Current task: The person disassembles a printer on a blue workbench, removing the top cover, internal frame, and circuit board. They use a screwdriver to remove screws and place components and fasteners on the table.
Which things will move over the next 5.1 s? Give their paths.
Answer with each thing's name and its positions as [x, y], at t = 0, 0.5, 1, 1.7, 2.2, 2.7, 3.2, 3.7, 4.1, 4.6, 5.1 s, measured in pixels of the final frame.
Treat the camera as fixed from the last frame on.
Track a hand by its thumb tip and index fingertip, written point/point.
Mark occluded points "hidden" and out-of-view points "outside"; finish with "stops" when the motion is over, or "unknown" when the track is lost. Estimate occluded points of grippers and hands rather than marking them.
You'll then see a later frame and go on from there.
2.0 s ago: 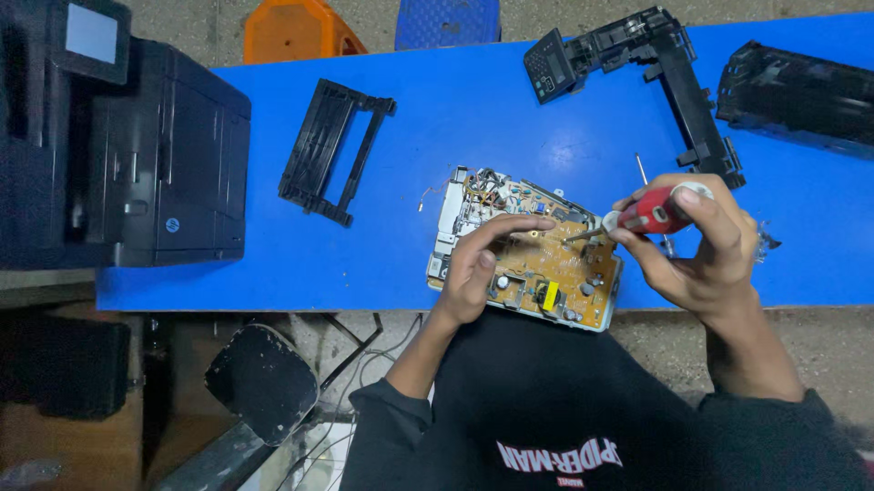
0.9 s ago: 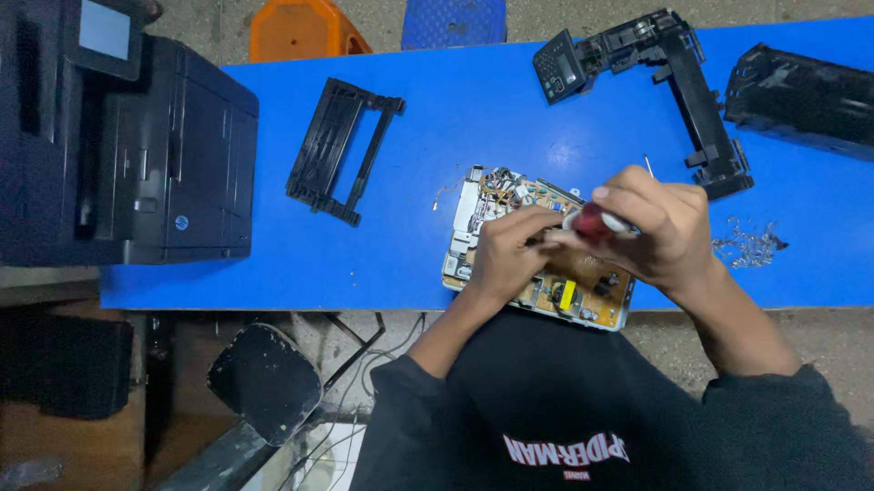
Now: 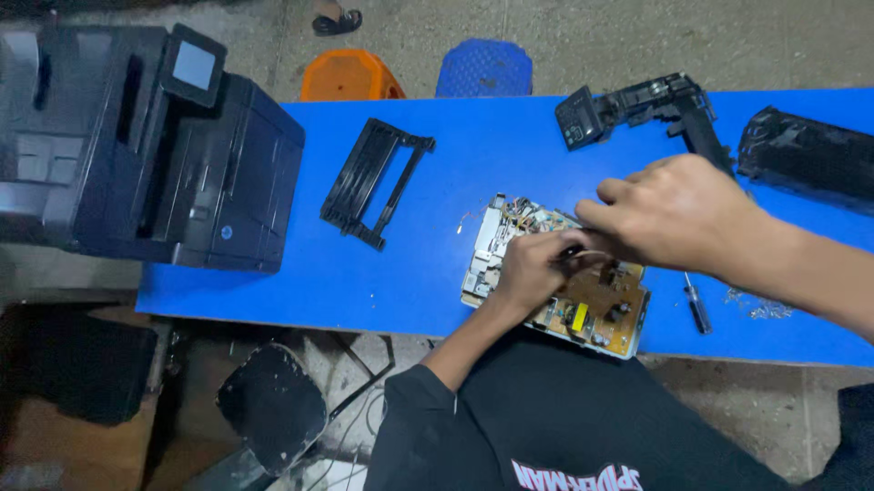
red and white screwdriver: [580, 243] [598, 233] [606, 239] [618, 248] [611, 236] [592, 247] [592, 245] [592, 249] [591, 253] [587, 262] [763, 273]
circuit board assembly on metal frame: [556, 276] [562, 279] [573, 282] [579, 283] [572, 283] [569, 287] [566, 282] [564, 284] [564, 287] [567, 289] [566, 281]
left hand: [573, 261]/[581, 246] [573, 257]/[583, 247] [575, 265]/[589, 255] [589, 261]/[594, 250] [587, 264]/[586, 251] [586, 266]/[588, 253] [587, 266]/[587, 255] [585, 265]/[589, 253] [583, 272]/[591, 256] [584, 272]/[594, 259] [587, 270]/[595, 244]
right hand: [599, 242]/[605, 216] [595, 262]/[597, 225] [604, 254]/[615, 227] [641, 264]/[622, 242] [623, 269]/[617, 239] [632, 260]/[603, 237] [623, 260]/[603, 235] [607, 249]/[613, 232] [607, 263]/[618, 245] [604, 269]/[618, 245] [808, 281]/[815, 272]

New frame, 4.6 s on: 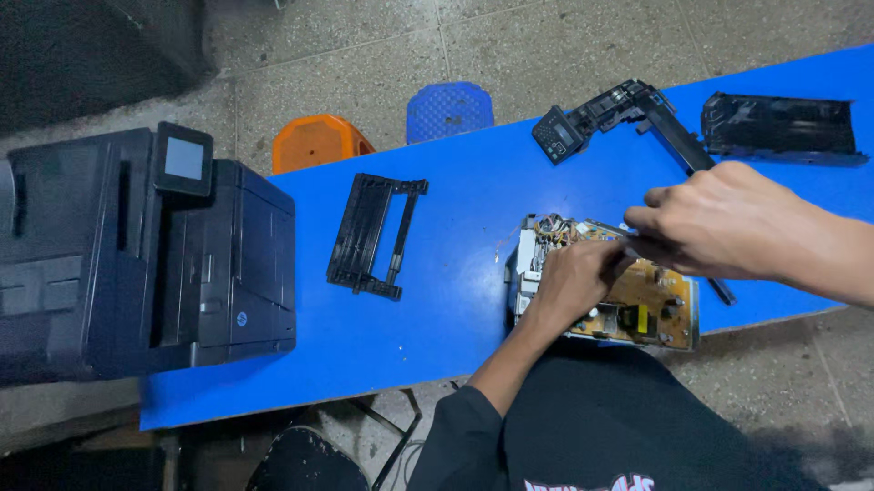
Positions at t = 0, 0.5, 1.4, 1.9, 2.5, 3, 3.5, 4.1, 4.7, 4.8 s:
red and white screwdriver: [634, 247] [784, 221] [664, 235] stops
circuit board assembly on metal frame: [605, 281] [603, 273] [600, 268] [607, 270] [600, 268] [598, 264] [594, 267] stops
left hand: [618, 260]/[623, 246] [621, 257]/[621, 232] [649, 252]/[665, 231] [655, 247]/[667, 219] [664, 232]/[633, 225] [664, 234]/[644, 219] [639, 229]/[636, 217] stops
right hand: [650, 249]/[656, 225] [827, 218]/[828, 209] [671, 257]/[669, 238] [658, 251]/[669, 237] [655, 229]/[662, 227] [660, 243]/[669, 231] [662, 230]/[672, 226] [660, 241]/[673, 216] stops

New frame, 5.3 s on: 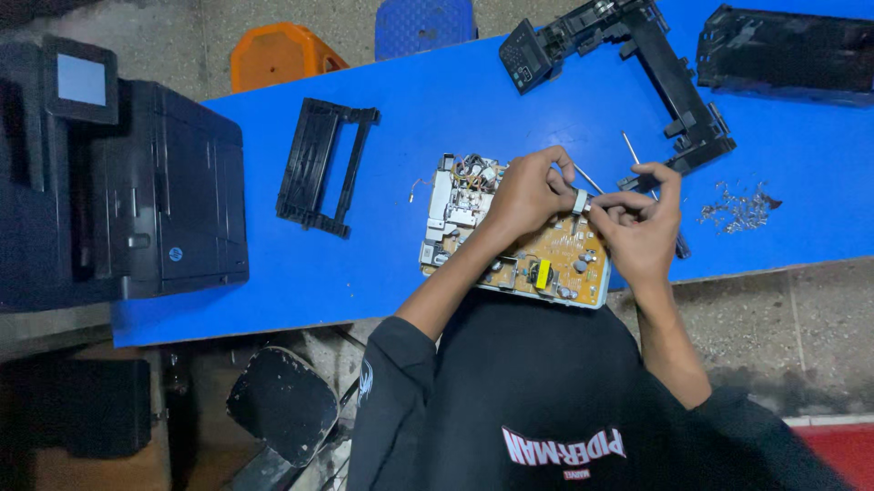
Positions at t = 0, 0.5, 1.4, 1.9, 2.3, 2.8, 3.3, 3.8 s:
right hand: [590, 204]/[637, 169] [591, 206]/[639, 174] [594, 210]/[647, 178] [601, 205]/[641, 171] [598, 203]/[624, 169] [597, 193]/[621, 168] [597, 198]/[622, 171] [583, 213]/[595, 201]

